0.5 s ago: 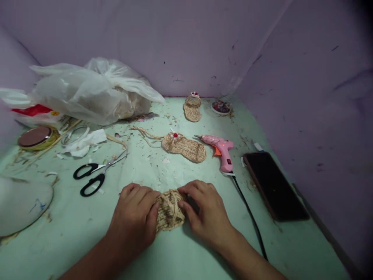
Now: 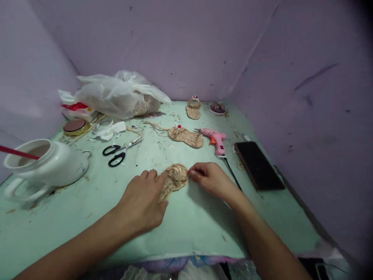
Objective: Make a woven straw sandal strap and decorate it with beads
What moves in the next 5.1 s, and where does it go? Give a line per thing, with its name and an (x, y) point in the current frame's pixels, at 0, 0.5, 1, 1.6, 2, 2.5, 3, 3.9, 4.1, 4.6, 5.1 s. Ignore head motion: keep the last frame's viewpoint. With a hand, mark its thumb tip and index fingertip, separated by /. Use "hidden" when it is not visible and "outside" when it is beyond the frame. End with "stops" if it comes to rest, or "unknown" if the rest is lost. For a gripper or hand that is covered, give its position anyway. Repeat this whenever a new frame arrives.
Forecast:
left hand: (163, 197)/(167, 174) (152, 170)/(151, 173) (154, 177)/(151, 189) (152, 172)/(152, 179) (150, 168)/(151, 173) (155, 179)/(146, 191) (158, 179)/(164, 177) (160, 182)/(151, 201) (171, 185)/(166, 202) (161, 178)/(162, 190) unknown
right hand: (193, 174)/(188, 176) (188, 161)/(186, 154) (176, 179)/(177, 182) (199, 160)/(201, 174) (192, 163)/(190, 167) (195, 157)/(192, 165) (190, 195)/(168, 168) (192, 187)/(179, 154) (187, 196)/(178, 155) (189, 196)/(178, 156) (187, 191)/(183, 158)

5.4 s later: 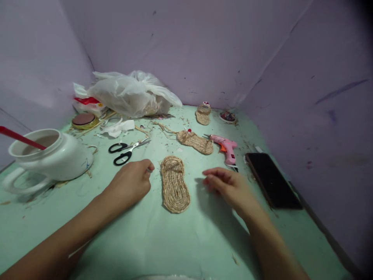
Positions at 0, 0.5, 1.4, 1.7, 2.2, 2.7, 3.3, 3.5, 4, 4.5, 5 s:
woven straw sandal with plain crossed straps: (174, 185) (174, 174) (169, 177) stops
length of straw cord: (166, 129) (166, 129) (166, 129) (166, 129) (188, 87) (205, 78) (195, 89) (194, 97) (207, 118) (176, 201) (172, 200)
left hand: (151, 173)/(148, 182) (167, 180)/(159, 191) (145, 162)/(146, 169) (140, 161)/(144, 169) (140, 160)/(144, 168) (141, 159)/(144, 167) (191, 116)/(188, 116) (186, 114)/(180, 123) (155, 103)/(150, 102) (168, 172)/(171, 171) (163, 183)/(165, 175)
right hand: (205, 177)/(203, 176) (185, 185)/(182, 180) (196, 153)/(195, 164) (170, 126)/(171, 128) (179, 88)/(181, 89) (200, 74)/(204, 76) (193, 82)/(197, 85) (194, 87)/(197, 89) (210, 95)/(208, 103) (168, 198)/(170, 201) (165, 209)/(168, 210)

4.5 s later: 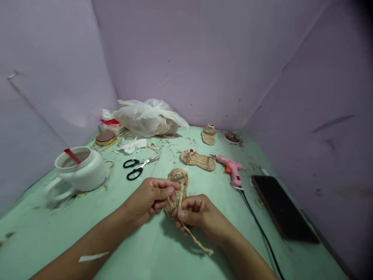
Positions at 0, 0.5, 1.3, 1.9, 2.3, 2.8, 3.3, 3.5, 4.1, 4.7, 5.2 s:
length of straw cord: (182, 219) (178, 218) (185, 196) (187, 209) (185, 201) (184, 198) (184, 194) (184, 194) (207, 180) stops
left hand: (175, 190)/(177, 189) (171, 200)/(173, 193) (160, 189)/(159, 188) (163, 191)/(165, 192) (168, 203)/(169, 211) (169, 202)/(171, 209) (166, 201)/(171, 207) (165, 202)/(170, 207) (167, 199)/(169, 195) (166, 207)/(167, 212) (164, 194)/(167, 195)
right hand: (176, 215)/(176, 219) (173, 225)/(174, 227) (194, 205)/(192, 208) (197, 213)/(193, 212) (195, 206)/(191, 205) (188, 204)/(192, 203) (188, 204)/(190, 204) (188, 205)/(189, 203) (204, 193)/(208, 191) (213, 194)/(214, 193) (212, 183)/(211, 181)

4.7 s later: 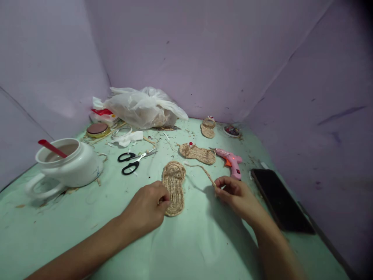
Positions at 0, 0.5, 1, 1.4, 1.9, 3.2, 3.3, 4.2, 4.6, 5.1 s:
woven straw sandal with plain crossed straps: (174, 188) (174, 188) (169, 192) (176, 205) (179, 208) (180, 206) (179, 206) (180, 199) (180, 200) (183, 202)
left hand: (165, 202)/(167, 208) (164, 189)/(167, 189) (162, 175)/(162, 169) (169, 177)/(165, 175) (170, 181)/(166, 179) (177, 182)/(178, 182) (176, 182)/(177, 179) (172, 183)/(172, 184) (165, 173)/(163, 178) (174, 185)/(171, 189)
right hand: (215, 188)/(215, 187) (214, 177)/(212, 175) (175, 181)/(177, 174) (182, 194)/(182, 183) (181, 183)/(180, 178) (183, 183)/(178, 181) (183, 183)/(180, 181) (187, 183)/(188, 182) (223, 169)/(223, 171) (197, 188)/(183, 176)

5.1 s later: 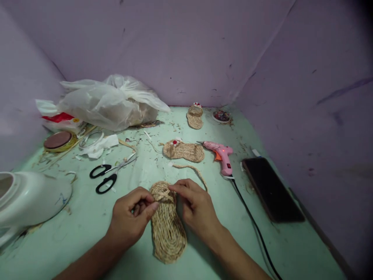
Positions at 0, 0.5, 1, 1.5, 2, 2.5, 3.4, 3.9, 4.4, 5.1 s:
left hand: (156, 202)/(153, 208) (144, 193)/(144, 206) (150, 205)/(150, 207) (148, 204)/(151, 206) (148, 203)/(150, 201) (148, 206)/(153, 205) (148, 204)/(153, 204) (148, 204)/(154, 203) (150, 204)/(153, 203) (152, 199)/(152, 204)
right hand: (183, 198)/(166, 188) (185, 190)/(177, 189) (172, 204)/(176, 199) (170, 197)/(172, 195) (172, 199)/(174, 197) (174, 200)/(173, 202) (173, 199)/(170, 197) (171, 201)/(169, 183) (169, 204)/(171, 185) (167, 195)/(162, 189)

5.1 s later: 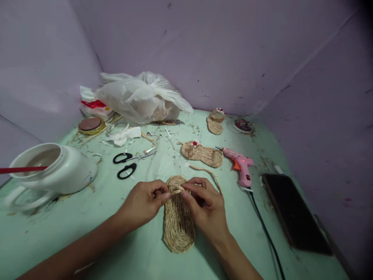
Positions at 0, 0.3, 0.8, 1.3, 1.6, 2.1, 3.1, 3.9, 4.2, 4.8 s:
woven straw sandal with plain crossed straps: (178, 215) (178, 214) (178, 214) (178, 214) (178, 214) (177, 216) (178, 215) (176, 218) (185, 226) (184, 220)
left hand: (169, 193)/(167, 198) (163, 182)/(163, 187) (163, 190)/(163, 192) (165, 197)/(160, 204) (166, 206)/(159, 218) (166, 209)/(161, 220) (166, 214)/(163, 219) (151, 214)/(184, 203) (173, 235)/(192, 218) (180, 233)/(180, 227)
right hand: (185, 192)/(181, 185) (194, 189)/(188, 184) (201, 186)/(199, 183) (192, 200)/(192, 206) (191, 209)/(188, 213) (191, 217)/(188, 223) (190, 218)/(187, 227) (175, 250)/(174, 235) (208, 248)/(198, 247) (187, 238)/(182, 237)

